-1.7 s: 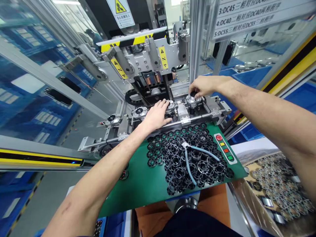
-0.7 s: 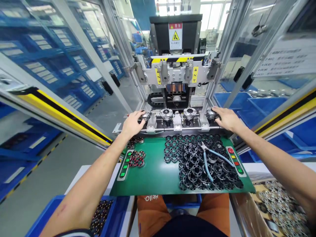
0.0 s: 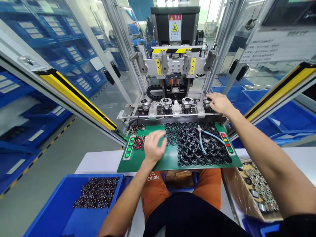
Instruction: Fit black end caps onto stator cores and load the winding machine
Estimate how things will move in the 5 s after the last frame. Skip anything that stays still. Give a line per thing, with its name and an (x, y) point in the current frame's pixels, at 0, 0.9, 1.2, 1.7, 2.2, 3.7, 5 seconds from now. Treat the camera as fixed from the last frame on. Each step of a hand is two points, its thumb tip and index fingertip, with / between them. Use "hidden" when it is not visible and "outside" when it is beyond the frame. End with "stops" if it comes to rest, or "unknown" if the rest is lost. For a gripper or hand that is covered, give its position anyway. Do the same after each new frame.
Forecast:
silver stator core: hidden hidden hidden hidden hidden (279, 206) (286, 208)
handful of black end caps: hidden hidden hidden hidden hidden outside (307, 230)
left hand: (162, 137)/(163, 133) (150, 163)/(153, 161) (152, 164)/(154, 161) (152, 165)/(154, 162) (217, 198)/(218, 202) (300, 208)/(284, 203) (291, 204)/(294, 207)
right hand: (208, 102)/(206, 96) (226, 153)/(229, 148) (225, 155)/(229, 149) (292, 213)/(305, 212) outside outside (285, 214)/(293, 209)

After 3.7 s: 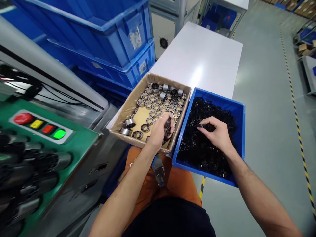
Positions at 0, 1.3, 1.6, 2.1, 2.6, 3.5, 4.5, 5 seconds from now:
silver stator core: (167, 128) (168, 126) (170, 127) (165, 125) (167, 129) (174, 126) hidden hidden
handful of black end caps: (208, 127) (187, 127) (188, 129) (197, 122) (195, 125) (192, 126) (196, 121) (203, 118)
left hand: (174, 112)/(171, 118) (165, 119)/(174, 114) (169, 121)/(177, 116) (179, 123)/(170, 124) (184, 131)/(174, 129) (172, 118)/(180, 121) (163, 117)/(150, 110) (179, 120)/(176, 130)
right hand: (197, 126)/(199, 126) (172, 132)/(171, 121) (174, 134)/(172, 125) (185, 128)/(187, 115) (182, 129)/(181, 126) (175, 133)/(177, 122) (184, 119)/(184, 114) (184, 119)/(187, 118)

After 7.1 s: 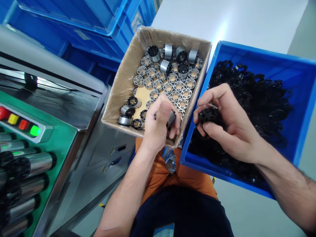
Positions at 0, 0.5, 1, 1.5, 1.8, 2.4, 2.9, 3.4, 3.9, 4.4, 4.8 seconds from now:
handful of black end caps: (210, 116) (200, 117) (198, 117) (202, 121) (204, 117) (199, 117) (207, 113) (219, 118) (219, 121) (219, 121) (231, 129)
silver stator core: (169, 118) (177, 114) (181, 116) (183, 117) (176, 115) (148, 98) (147, 97) (145, 96) stops
silver stator core: hidden hidden hidden hidden hidden hidden (165, 90) (185, 109) (190, 113) (193, 122) (196, 129)
silver stator core: hidden hidden hidden hidden hidden hidden (169, 108) (183, 127) (186, 129) (181, 122) (177, 116)
left hand: (176, 94)/(172, 112) (174, 99)/(185, 111) (174, 103)/(190, 103) (182, 108)/(194, 106) (191, 116)/(188, 104) (151, 104)/(155, 99) (168, 88)/(169, 94) (176, 93)/(195, 98) (183, 100)/(205, 103) unknown
right hand: (194, 127)/(193, 105) (194, 118)/(191, 113) (192, 112)/(185, 109) (194, 115)/(190, 115) (195, 108)/(189, 107) (190, 121)/(202, 109) (198, 114)/(198, 102) (195, 108)/(195, 107) (199, 110)/(197, 114) (198, 113)/(197, 120) (231, 106)/(215, 108)

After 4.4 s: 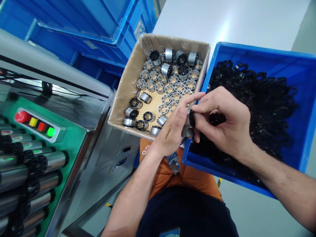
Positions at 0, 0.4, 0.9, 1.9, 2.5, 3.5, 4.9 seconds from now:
handful of black end caps: (216, 119) (226, 126) (205, 110) (210, 123) hidden hidden hidden
silver stator core: (192, 121) (195, 128) (176, 123) hidden hidden hidden hidden
silver stator core: (180, 121) (177, 116) (172, 110) (181, 118) hidden hidden hidden
silver stator core: hidden hidden hidden hidden hidden (163, 111) (167, 119)
handful of black end caps: hidden hidden hidden hidden hidden (214, 109) (223, 114)
right hand: (196, 112)/(195, 119) (225, 103)/(210, 106) (191, 127)/(196, 114) (186, 131)/(189, 116) (212, 112)/(221, 94) (207, 113)/(206, 108) (200, 130)/(195, 115)

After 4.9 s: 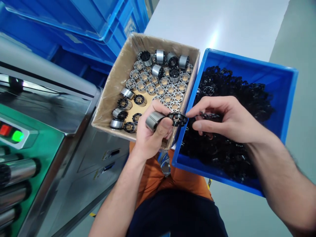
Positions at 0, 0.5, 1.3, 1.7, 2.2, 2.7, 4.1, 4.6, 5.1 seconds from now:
silver stator core: (156, 122) (164, 116) (165, 121) (169, 121) (161, 125) (165, 112) hidden hidden (133, 107)
handful of black end caps: (209, 118) (198, 124) (197, 125) (198, 126) (197, 130) (202, 119) (209, 110) (206, 107) (207, 116)
left hand: (173, 114)/(167, 118) (159, 100)/(170, 110) (162, 105)/(177, 108) (167, 107)/(179, 109) (186, 130)/(176, 128) (161, 95)/(175, 108) (153, 106)/(151, 101) (154, 107)/(155, 106) (165, 91)/(171, 98)
right hand: (189, 133)/(184, 118) (177, 126)/(178, 126) (174, 131)/(171, 122) (173, 132)/(172, 119) (171, 144)/(171, 125) (174, 130)/(177, 110) (191, 105)/(196, 92) (191, 103)/(193, 93) (181, 122)/(196, 112)

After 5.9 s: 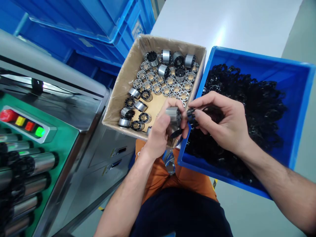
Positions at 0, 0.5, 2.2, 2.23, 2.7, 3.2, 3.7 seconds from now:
handful of black end caps: (207, 115) (206, 123) (205, 121) (204, 121) (204, 124) hidden hidden
silver stator core: (173, 117) (180, 117) hidden hidden hidden hidden hidden
silver stator core: (175, 132) (179, 131) (177, 115) (178, 115) (177, 116) (161, 99) hidden
left hand: (181, 110)/(181, 113) (171, 109)/(192, 108) (167, 101)/(183, 107) (167, 101)/(183, 108) (181, 111)/(189, 110) unknown
right hand: (185, 114)/(188, 111) (191, 115)/(180, 119) (183, 126)/(179, 107) (183, 128)/(179, 109) (182, 128)/(179, 116) (204, 122)/(201, 115) (206, 124)/(202, 120)

